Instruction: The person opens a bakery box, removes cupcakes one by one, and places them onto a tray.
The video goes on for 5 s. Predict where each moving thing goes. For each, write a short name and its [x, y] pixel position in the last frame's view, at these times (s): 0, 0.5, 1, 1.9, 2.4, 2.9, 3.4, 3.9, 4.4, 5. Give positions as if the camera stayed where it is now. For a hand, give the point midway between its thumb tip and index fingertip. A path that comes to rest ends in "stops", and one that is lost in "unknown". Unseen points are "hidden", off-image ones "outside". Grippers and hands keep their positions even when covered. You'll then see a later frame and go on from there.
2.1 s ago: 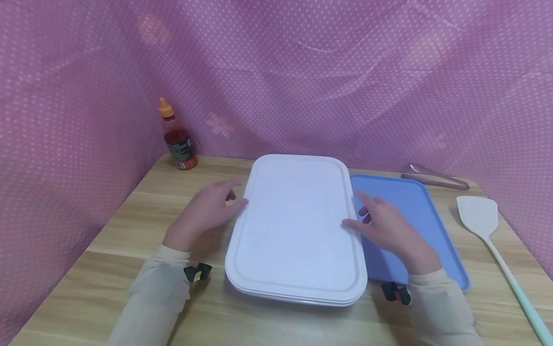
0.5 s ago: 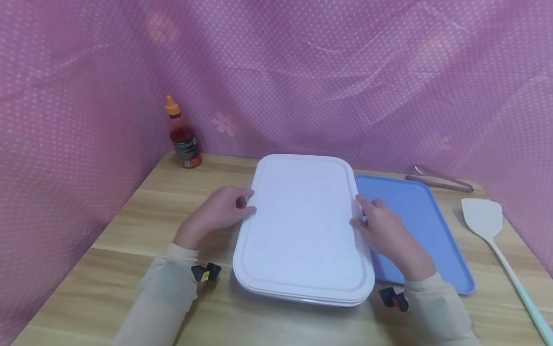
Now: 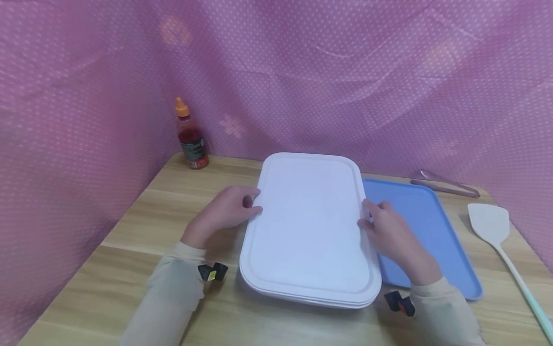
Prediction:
white box lid: [310, 221] [311, 218] [305, 220] [273, 218] [254, 218] [249, 218] [248, 220] [235, 221] [222, 222] [209, 219]
left hand: [258, 202] [256, 198] [250, 196] [217, 196] [198, 193] [193, 193] [189, 196] [178, 198] [163, 201] [150, 198]
right hand: [357, 211] [358, 212] [353, 214] [322, 210] [305, 212] [298, 218] [301, 217] [291, 218] [274, 218] [261, 217]

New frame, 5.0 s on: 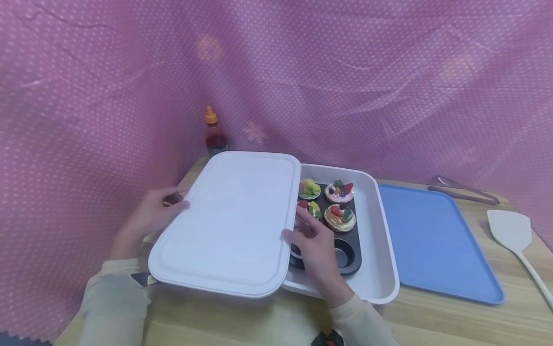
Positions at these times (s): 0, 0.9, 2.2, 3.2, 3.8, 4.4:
white box lid: [238, 216] [216, 223] [198, 234] [205, 241] [212, 238] [214, 240]
left hand: [185, 197] [165, 209] [148, 220] [160, 228] [165, 228] [169, 231]
right hand: [286, 216] [261, 221] [242, 233] [247, 242] [249, 245] [242, 247]

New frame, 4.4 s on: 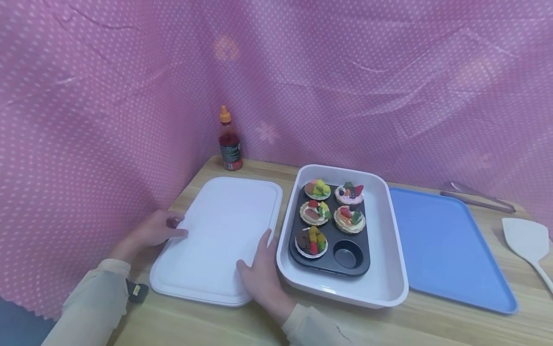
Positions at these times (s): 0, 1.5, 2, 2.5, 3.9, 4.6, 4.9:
white box lid: [225, 235] [233, 227] stops
left hand: [182, 226] [194, 217] [193, 205] [247, 207] [292, 199] stops
right hand: [252, 244] [256, 228] [234, 246] [230, 300] [317, 240] [336, 206] [334, 181]

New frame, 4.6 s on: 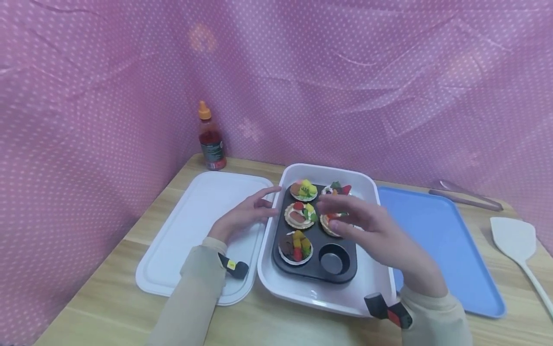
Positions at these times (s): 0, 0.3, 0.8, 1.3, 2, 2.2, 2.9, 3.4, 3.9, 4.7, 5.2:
right hand: [320, 211] [319, 183] [307, 164] [301, 168] [294, 178] [295, 179] [298, 184] [295, 187] [297, 185] [299, 188] [302, 180]

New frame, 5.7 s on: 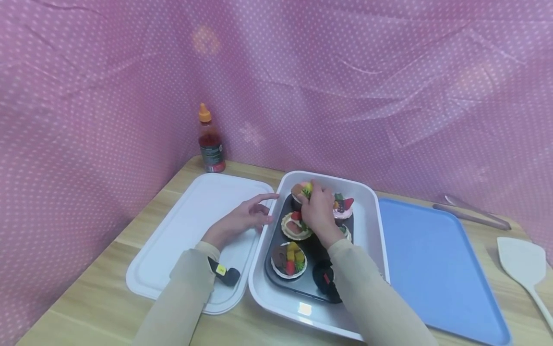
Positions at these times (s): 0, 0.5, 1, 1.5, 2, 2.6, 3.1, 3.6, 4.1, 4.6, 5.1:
cupcake with yellow fruit and wafer topping: [304, 193] [305, 191] [303, 193] [307, 190] [328, 186] [346, 186] [350, 188] [368, 182] [395, 182] [413, 186] [410, 195]
right hand: [302, 187] [303, 185] [300, 187] [303, 183] [325, 178] [342, 178] [348, 180] [366, 174] [394, 174] [414, 179] [410, 187]

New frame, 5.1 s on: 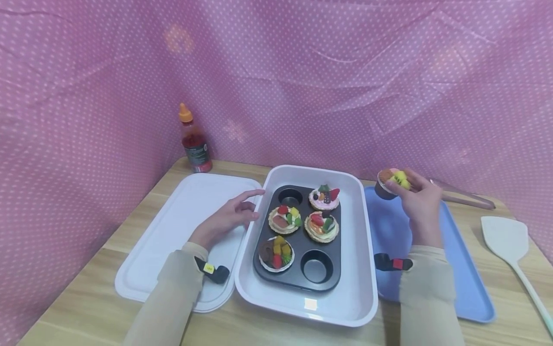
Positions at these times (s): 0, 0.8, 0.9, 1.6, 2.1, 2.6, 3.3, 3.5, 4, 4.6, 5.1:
cupcake with yellow fruit and wafer topping: [392, 183] [387, 190] [387, 191] [385, 195] stops
right hand: [392, 175] [387, 184] [386, 184] [384, 188] [384, 190] [385, 191] [386, 189] [386, 188] [393, 183] [401, 169] [391, 164]

